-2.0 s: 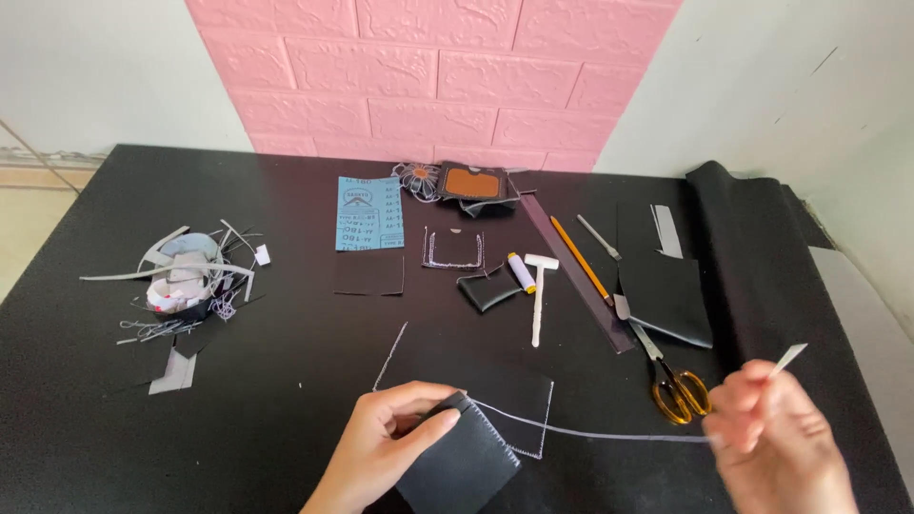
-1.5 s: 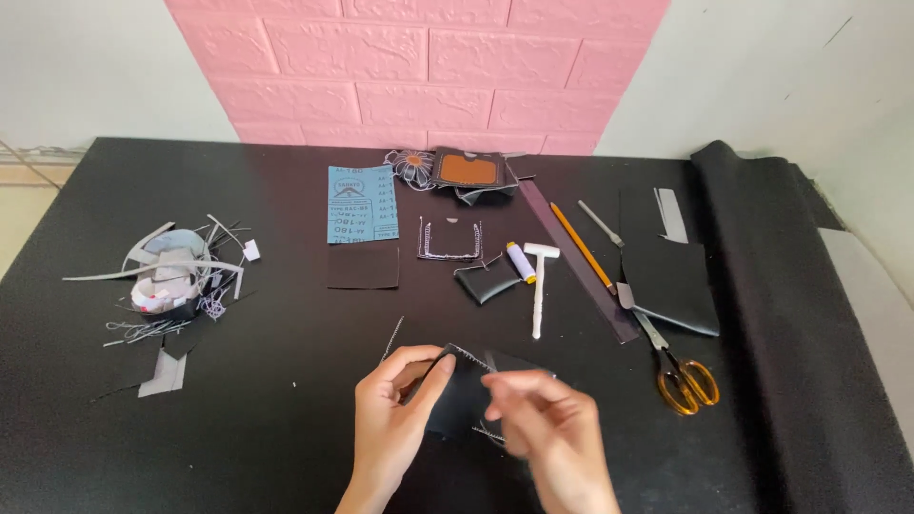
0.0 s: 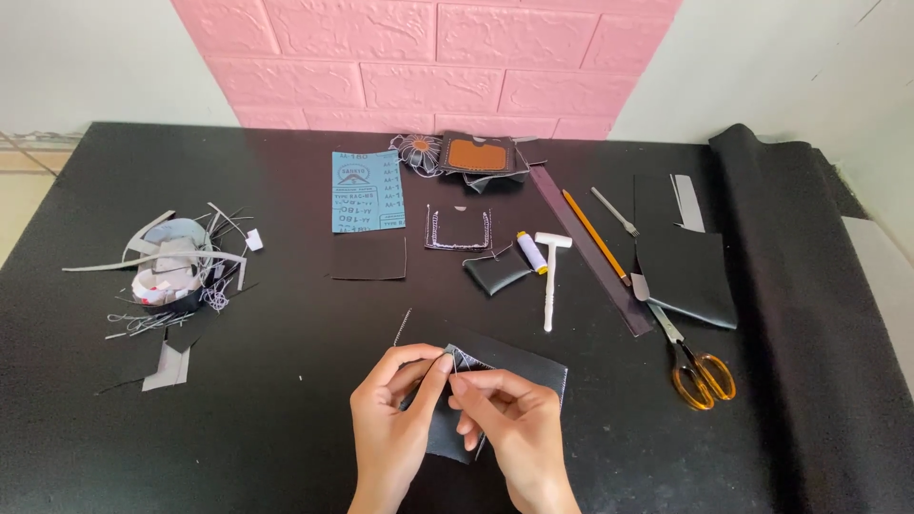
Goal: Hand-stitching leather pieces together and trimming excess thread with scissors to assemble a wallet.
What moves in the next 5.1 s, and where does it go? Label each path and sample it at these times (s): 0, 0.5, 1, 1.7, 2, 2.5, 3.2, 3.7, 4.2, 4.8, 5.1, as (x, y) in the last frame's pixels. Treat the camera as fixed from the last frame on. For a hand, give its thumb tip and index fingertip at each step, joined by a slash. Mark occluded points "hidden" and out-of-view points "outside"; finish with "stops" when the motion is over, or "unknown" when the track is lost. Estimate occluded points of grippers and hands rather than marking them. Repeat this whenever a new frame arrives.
black leather wallet pocket with one stitched edge: (444, 407) (445, 416) (447, 420) (432, 417) (444, 434) (442, 434) (436, 423) (455, 442) (451, 442) stops
sewing needle with white thread: (456, 368) (460, 369) (469, 366) (435, 348) (461, 370) (453, 364) (442, 357) (471, 381) (633, 311) (789, 307) (808, 310)
left hand: (447, 363)/(446, 360) (449, 368)/(450, 365) (452, 379)/(463, 383) (426, 359)/(440, 347) (440, 372)/(436, 325) (437, 372)/(437, 331) (432, 361)/(431, 352) (463, 386)/(472, 378) (458, 383)/(466, 373) (456, 380)/(464, 377) (461, 385)/(469, 381)
right hand: (456, 380)/(445, 383) (462, 387)/(453, 389) (475, 381)/(464, 385) (472, 402)/(465, 407) (473, 357)/(468, 365) (496, 367)/(494, 382) (507, 421)/(508, 423) (476, 370)/(468, 367) (649, 309)/(640, 310) (793, 308)/(783, 318) (815, 313)/(808, 317)

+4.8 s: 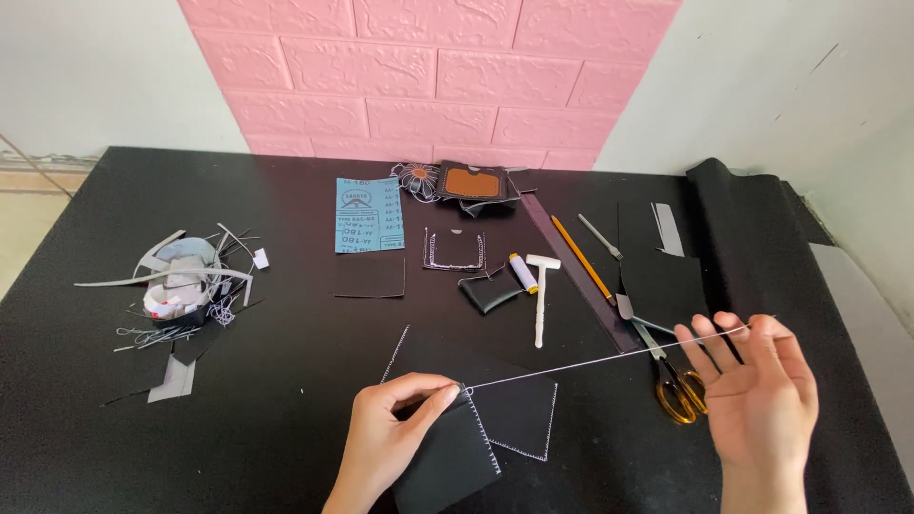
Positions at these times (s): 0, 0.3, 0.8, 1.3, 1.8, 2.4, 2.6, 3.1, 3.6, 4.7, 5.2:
black leather wallet pocket with one stitched edge: (443, 453) (444, 456) (437, 448) (435, 439) (432, 437) (431, 444) (430, 443) (435, 452) (433, 447) (431, 446) (445, 450)
sewing needle with white thread: (757, 324) (775, 327) (746, 329) (867, 388) (455, 385) (453, 386) (454, 387) (459, 399) (456, 385) (447, 382) (466, 382)
left hand: (452, 392)/(460, 390) (456, 397)/(464, 393) (447, 392)/(456, 389) (440, 381)/(448, 379) (441, 379)/(446, 376) (442, 380)/(449, 377) (439, 381)/(450, 380) (441, 392)/(453, 394) (439, 385)/(453, 388) (434, 384)/(419, 376) (448, 392)/(424, 383)
right hand: (761, 325)/(752, 334) (781, 330)/(775, 333) (738, 355)/(728, 341) (828, 389)/(844, 431) (456, 399)/(448, 404) (455, 396)/(446, 403) (455, 399)/(446, 403) (461, 406)/(453, 410) (457, 402)/(450, 422) (504, 369)/(498, 369) (478, 367)/(475, 377)

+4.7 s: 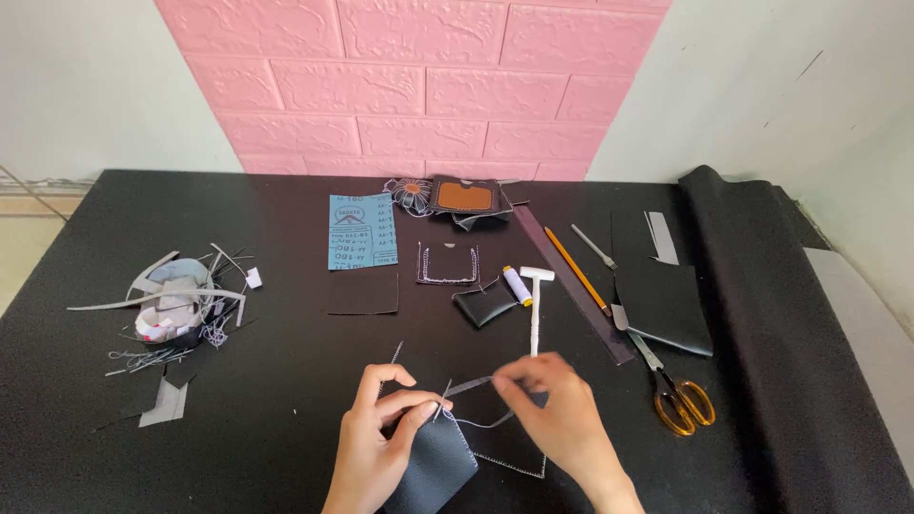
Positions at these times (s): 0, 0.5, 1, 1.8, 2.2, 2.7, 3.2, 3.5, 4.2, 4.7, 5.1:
black leather wallet pocket with one stitched edge: (427, 465) (441, 469) (434, 472) (427, 485) (436, 475) stops
sewing needle with white thread: (443, 398) (461, 398) (685, 333) (752, 345) (542, 406) (461, 416) stops
left hand: (429, 401)/(414, 393) (443, 409)/(419, 401) (439, 406)/(416, 396) (455, 429)/(441, 411) (451, 415)/(456, 423) (445, 407)/(452, 407) (449, 413)/(456, 412) (448, 411)/(457, 412) (451, 417)/(462, 415) (447, 421)/(461, 425) (450, 417)/(459, 413)
right hand: (499, 384)/(494, 384) (473, 383)/(470, 393) (706, 331)/(692, 334) (744, 340)/(746, 350) (543, 443)/(536, 405) (462, 433)/(454, 435) (459, 432)/(452, 435) (461, 432)/(452, 433) (464, 434)/(456, 441) (469, 440)/(458, 442) (467, 431)/(455, 438)

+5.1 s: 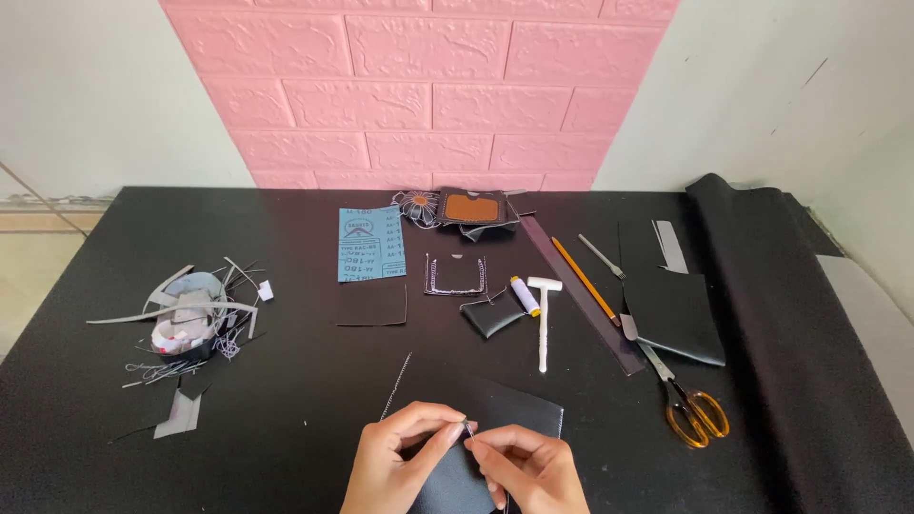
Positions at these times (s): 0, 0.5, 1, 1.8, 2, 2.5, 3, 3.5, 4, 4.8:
black leather wallet pocket with one stitched edge: (448, 483) (446, 487) (448, 489) (441, 478) (445, 481) (445, 473) (436, 486) (438, 498) (429, 496) (428, 489)
sewing needle with white thread: (470, 434) (468, 433) (469, 437) (464, 432) (468, 436) (459, 413) (460, 430) (467, 438) (463, 435) (629, 359)
left hand: (458, 429)/(467, 426) (456, 428)/(463, 429) (455, 434)/(467, 433) (452, 425)/(451, 418) (456, 430)/(448, 428) (451, 418)/(452, 422) (461, 443)/(463, 437) (468, 454)/(470, 442) (459, 447)/(465, 444) (452, 435)/(461, 432)
right hand: (475, 444)/(463, 450) (474, 445)/(464, 450) (473, 444)/(463, 450) (469, 449)/(470, 466) (466, 451)/(472, 470) (472, 445)/(471, 458) (488, 438)/(485, 450) (502, 444)/(500, 449) (515, 401)/(504, 393) (639, 359)/(631, 368)

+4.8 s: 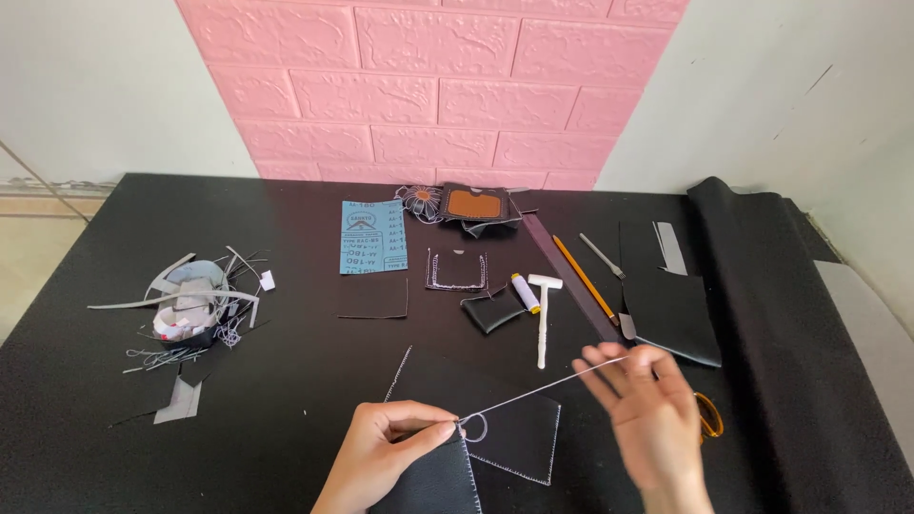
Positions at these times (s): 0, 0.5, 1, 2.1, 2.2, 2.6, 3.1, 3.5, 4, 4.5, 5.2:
black leather wallet pocket with one stitched edge: (427, 480) (427, 482) (420, 506) (400, 488) (400, 488) (400, 488) (418, 474) (438, 427) (464, 416) (459, 465) (437, 485)
sewing needle with white thread: (628, 357) (701, 355) (702, 359) (612, 294) (611, 298) (630, 337) (714, 343) (745, 306) (515, 415) (521, 424) (554, 421)
left hand: (452, 427)/(461, 425) (454, 430)/(462, 427) (460, 497)/(464, 459) outside/(449, 470) outside/(448, 471) (417, 501)/(344, 430) (413, 491)/(392, 490) (452, 424)/(436, 398) (471, 400)/(459, 396) (476, 428)/(475, 422) (469, 430)/(472, 426)
right hand: (638, 357)/(630, 366) (706, 356)/(702, 365) (692, 352)/(694, 361) (607, 299)/(609, 296) (607, 301)/(609, 297) (631, 353)/(626, 343) (717, 353)/(714, 341) (727, 325)/(732, 317) (506, 414)/(500, 389) (513, 422)/(516, 434) (547, 414)/(552, 435)

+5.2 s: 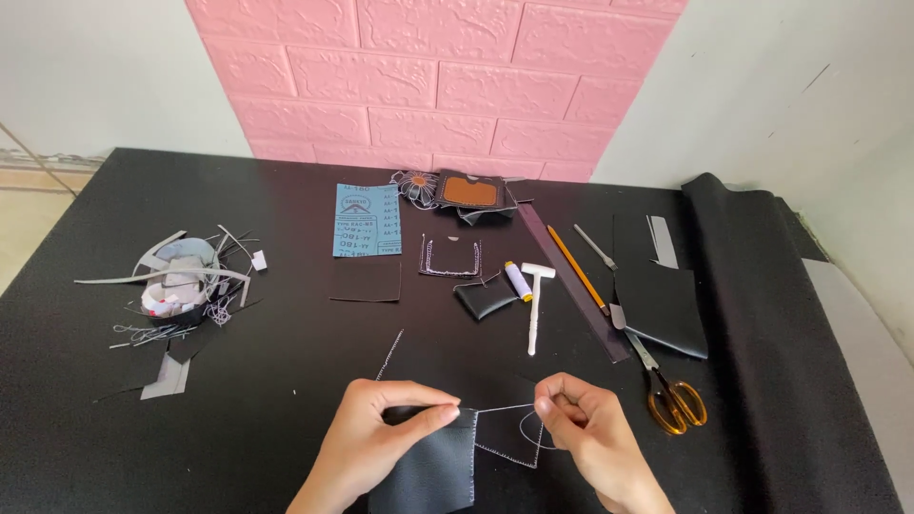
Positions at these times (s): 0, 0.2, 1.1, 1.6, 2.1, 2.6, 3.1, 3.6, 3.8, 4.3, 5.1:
sewing needle with white thread: (543, 405) (544, 404) (489, 418) (473, 425) (466, 419) (466, 421) (463, 423) (462, 425) (465, 426) (463, 412) (449, 412)
left hand: (458, 410)/(462, 407) (469, 442)/(469, 427) (446, 409)/(454, 416) (439, 417)/(444, 415) (454, 413)/(458, 417) (456, 414)/(455, 416) (454, 418)/(455, 421) (453, 419)/(455, 428) (453, 426)/(457, 436) (454, 422)/(465, 433) (430, 420)/(442, 426)
right hand: (536, 398)/(539, 419) (542, 397)/(539, 409) (493, 430)/(486, 438) (473, 435)/(467, 443) (467, 432)/(461, 438) (465, 434)/(457, 441) (463, 435)/(455, 443) (462, 437)/(456, 446) (465, 435)/(458, 442) (463, 430)/(460, 446) (496, 400)/(496, 408)

